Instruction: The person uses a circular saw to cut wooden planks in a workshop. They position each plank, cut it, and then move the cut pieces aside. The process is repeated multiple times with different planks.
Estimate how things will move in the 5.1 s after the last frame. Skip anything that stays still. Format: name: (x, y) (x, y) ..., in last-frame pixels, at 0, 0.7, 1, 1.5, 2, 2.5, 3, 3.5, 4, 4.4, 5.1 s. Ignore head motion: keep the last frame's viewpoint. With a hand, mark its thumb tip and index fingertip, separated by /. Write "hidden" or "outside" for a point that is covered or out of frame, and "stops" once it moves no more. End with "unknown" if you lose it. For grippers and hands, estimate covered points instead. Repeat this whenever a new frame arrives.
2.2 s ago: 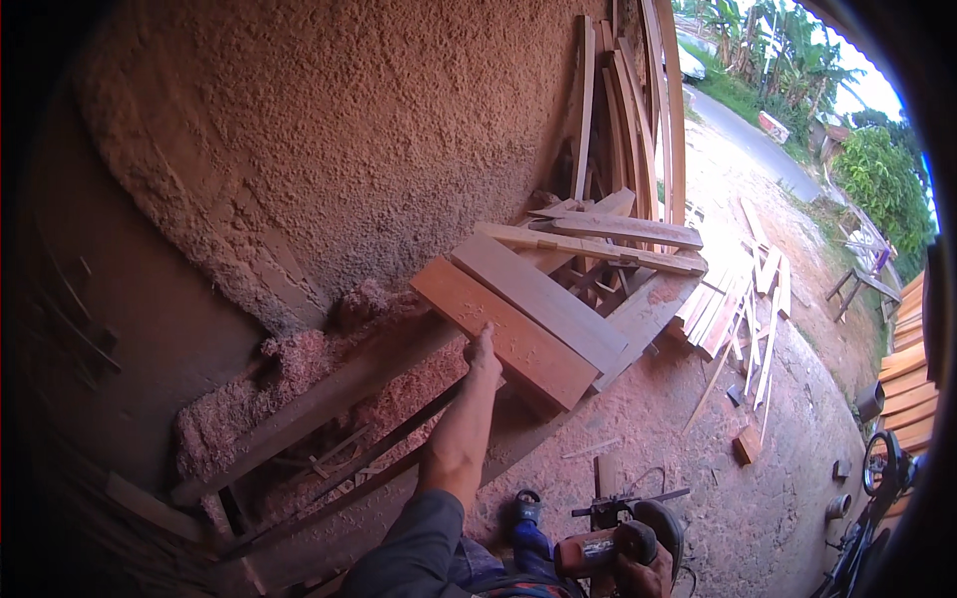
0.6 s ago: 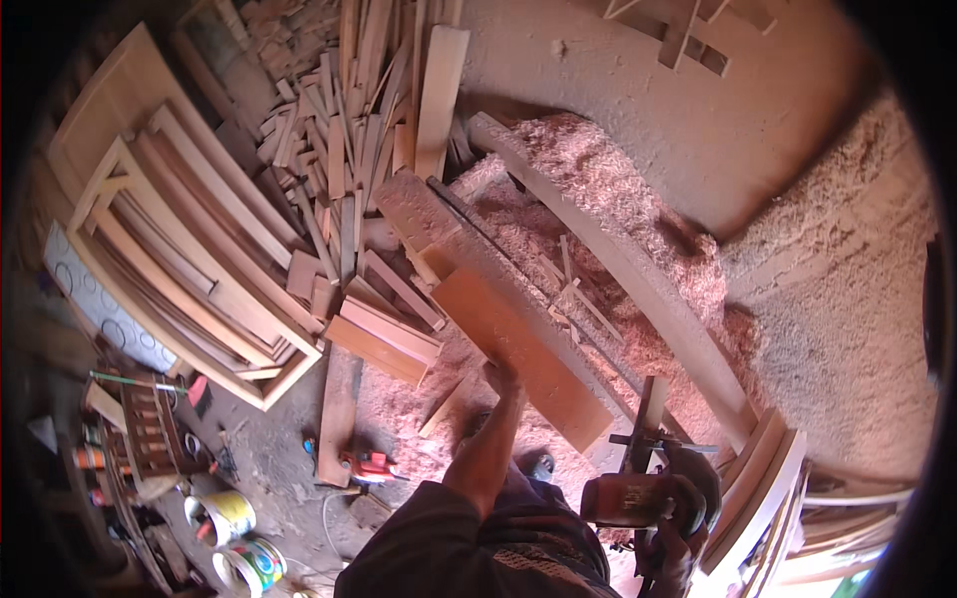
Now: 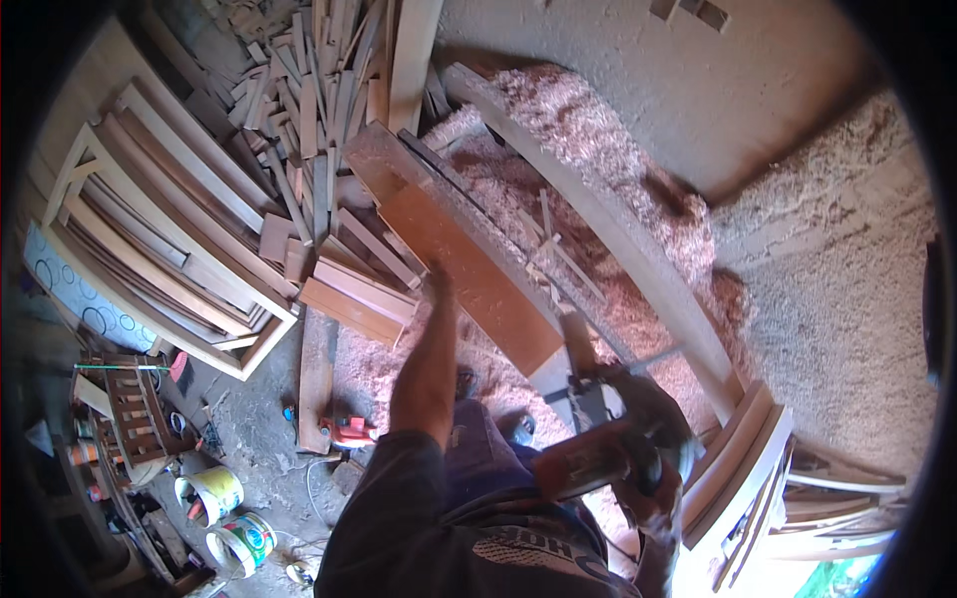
circular saw: (621, 441) (555, 418) (546, 416) (516, 391) (454, 303) (385, 219) (355, 140) (609, 347) (645, 462) (638, 459) (585, 575)
orange-brown wooden plank: (470, 275) (469, 269) (466, 270) (455, 263) (438, 243) (438, 243) (438, 243) (473, 277) (432, 338) (364, 280) hidden
left hand: (430, 257)/(431, 269) (485, 321)/(495, 300) (482, 320)/(494, 299) (460, 311)/(475, 286) (388, 341)/(415, 344) (327, 258)/(352, 257) (288, 195)/(306, 186) (476, 297)/(474, 307) (417, 344)/(419, 356) (346, 241)/(338, 241) (690, 432)/(677, 426)
right hand: (618, 484)/(631, 449) (546, 454)/(554, 422) (540, 458)/(546, 422) (516, 431)/(521, 400) (438, 336)/(446, 306) (364, 235)/(376, 224) (350, 156)/(353, 141) (595, 386)/(611, 365) (649, 489)/(663, 454) (630, 485)/(647, 460) (570, 580)/(577, 573)

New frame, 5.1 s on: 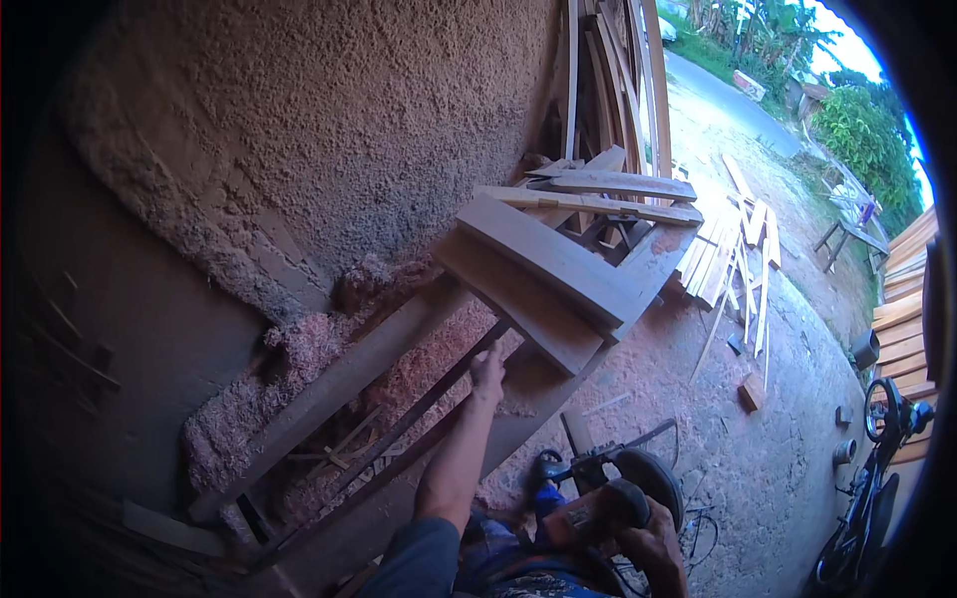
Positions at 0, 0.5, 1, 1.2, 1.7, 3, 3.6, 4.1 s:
circular saw: (616, 501) (655, 473) (536, 495) (475, 503) (442, 490) (427, 559) (415, 569) (371, 583)
pale wooden plank: (513, 303) (498, 321) (355, 529) (351, 563) (354, 562) (328, 578) (328, 583) outside
left hand: (490, 342)/(486, 354) (501, 348)/(501, 354) (397, 543)/(401, 548) (398, 564)/(412, 562) (388, 552)/(408, 540) (383, 553)/(367, 546) (380, 560)/(364, 549) outside
right hand: (611, 526)/(615, 505) (654, 495)/(654, 473) (559, 515)/(549, 483) (497, 513)/(480, 481) (470, 494)/(426, 470) (460, 570)/(440, 554) (445, 579)/(425, 565) outside/(369, 592)

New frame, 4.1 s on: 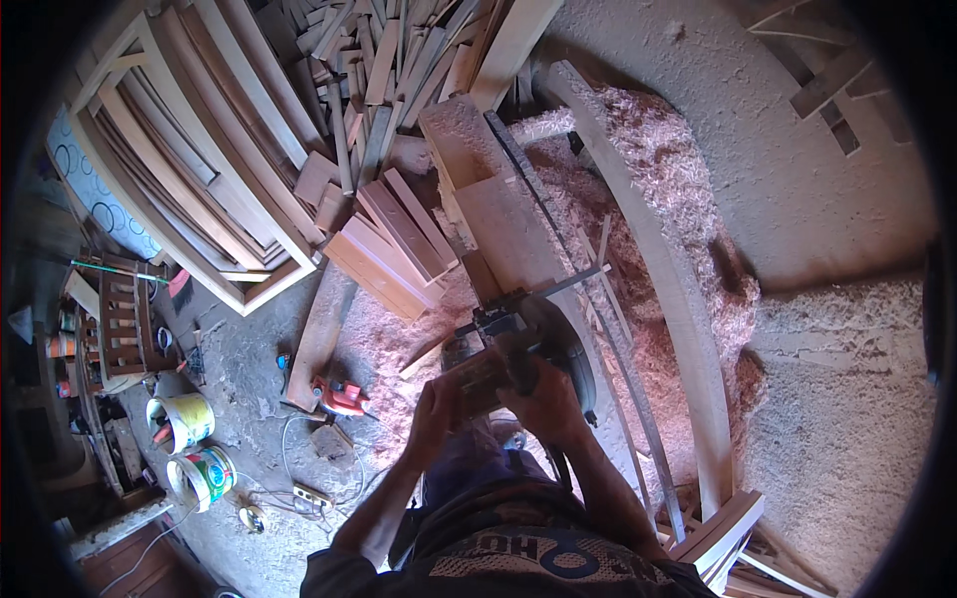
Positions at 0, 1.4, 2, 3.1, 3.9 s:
circular saw: (519, 356) (497, 173) (639, 511) (609, 553) outside
pale wooden plank: (725, 535) (725, 535) (725, 535) (725, 535) (702, 582)
left hand: (435, 368)/(456, 373) (413, 213)/(418, 215) (535, 335)/(510, 335) (449, 216)/(440, 202) (641, 573)/(669, 561)
right hand: (501, 391)/(516, 361) (489, 215)/(503, 186) (621, 530)/(636, 513) (592, 555)/(605, 549) outside

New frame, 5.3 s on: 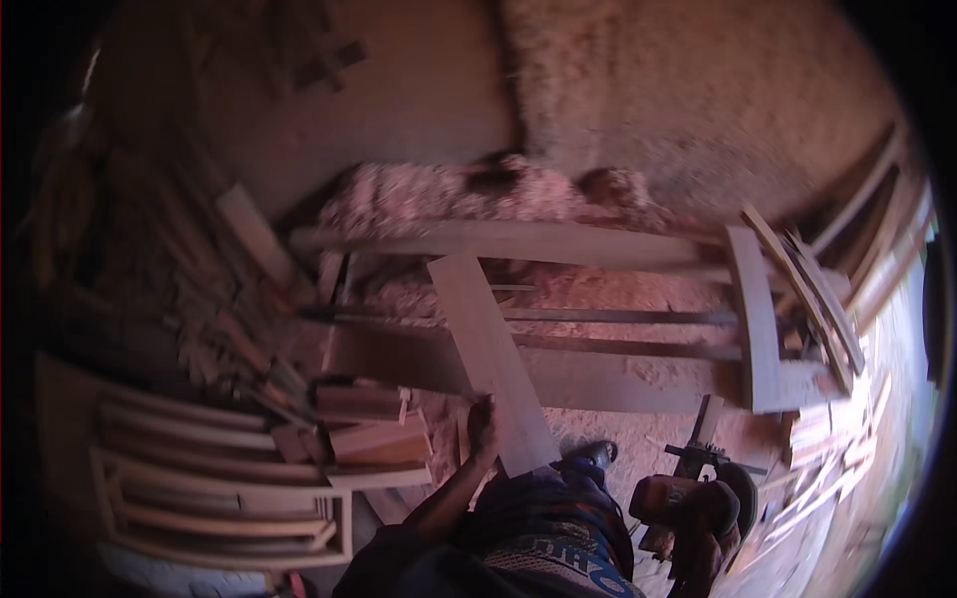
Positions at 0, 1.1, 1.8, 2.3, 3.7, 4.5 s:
circular saw: (695, 501) (606, 383) (504, 436) (499, 428) (339, 400) (270, 364)
pale wooden plank: (492, 363) (410, 367) (406, 364) (412, 366) (361, 459) (361, 459)
left hand: (497, 397)/(501, 403) (421, 384)/(435, 392) (443, 427)/(431, 392) (431, 399)/(428, 382) (335, 451)/(347, 439) (264, 424)/(275, 421)
right hand: (699, 504)/(707, 488) (630, 406)/(616, 374) (520, 464)/(514, 438) (510, 464)/(504, 436) (338, 423)/(337, 404) (277, 385)/(269, 364)

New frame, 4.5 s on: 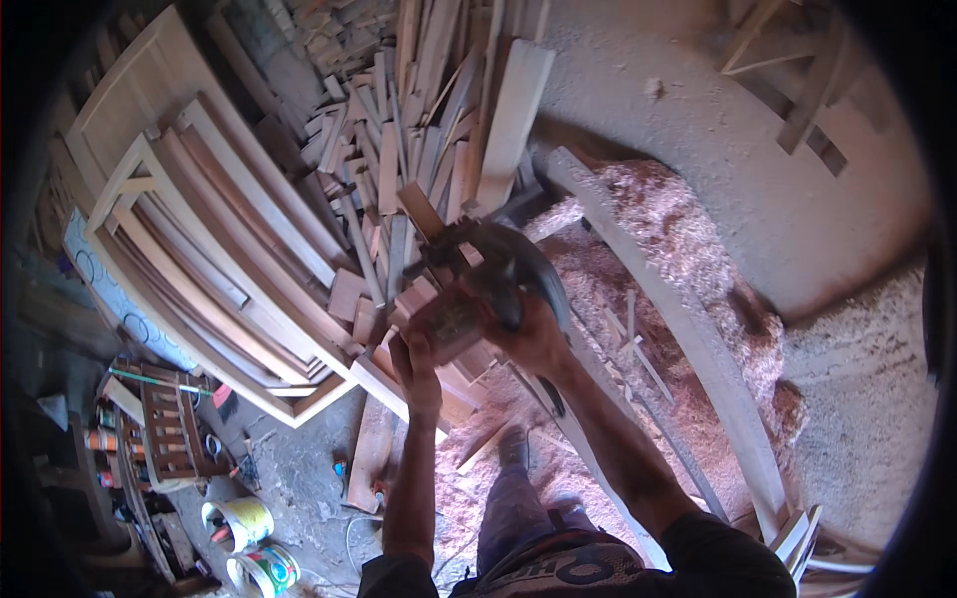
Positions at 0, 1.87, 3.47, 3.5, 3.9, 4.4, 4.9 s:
circular saw: (486, 287) outside outside outside (700, 565) (704, 560) (628, 539)
pale wooden plank: (762, 569) (762, 569) (608, 445) (596, 446) (568, 429) (581, 398) (577, 421)
left hand: (409, 336)/(420, 338) (585, 377)/(575, 361) (559, 451)/(556, 450) (559, 452)/(556, 453) (551, 432)/(548, 429) (537, 400)/(530, 393) (545, 464)/(571, 431)
right hand: (481, 324)/(487, 287) outside outside outside (707, 582)/(720, 562) (693, 587)/(704, 555) (622, 574)/(630, 545)

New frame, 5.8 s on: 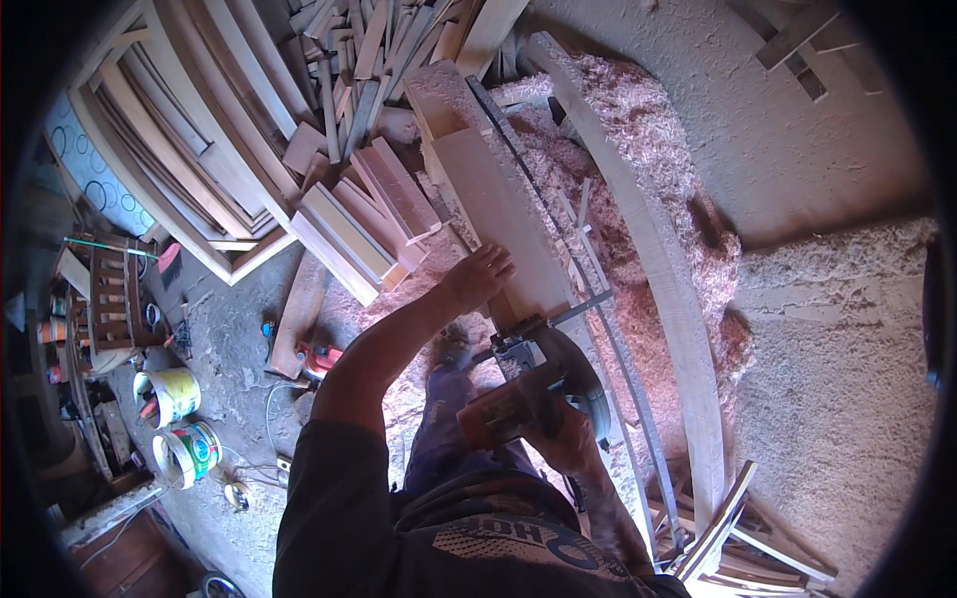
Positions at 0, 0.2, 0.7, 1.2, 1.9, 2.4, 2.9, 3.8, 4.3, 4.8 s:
circular saw: (535, 392) (534, 378) (542, 388) (537, 385) (482, 259) (427, 153) (422, 63) (634, 435) (616, 452) (567, 527)
pale wooden plank: (499, 227) (498, 218) (501, 216) (498, 219) (467, 173) (467, 173) (467, 173) (505, 254) (374, 221) (374, 221)
left hand: (496, 280)/(509, 265) (493, 278)/(509, 266) (496, 284)/(507, 265) (494, 281)/(508, 265) (411, 291)/(422, 300) (364, 178)/(382, 188) (355, 105)/(355, 109) (490, 272)/(495, 279) (377, 214)/(361, 212) (515, 308)/(518, 297)
right hand: (526, 429)/(537, 399) (526, 421)/(538, 392) (528, 436)/(542, 404) (531, 427)/(542, 399) (467, 289)/(483, 264) (412, 169)/(424, 158) (422, 102)/(433, 82) (633, 458)/(642, 431) (615, 470)/(630, 444) (563, 549)/(582, 535)

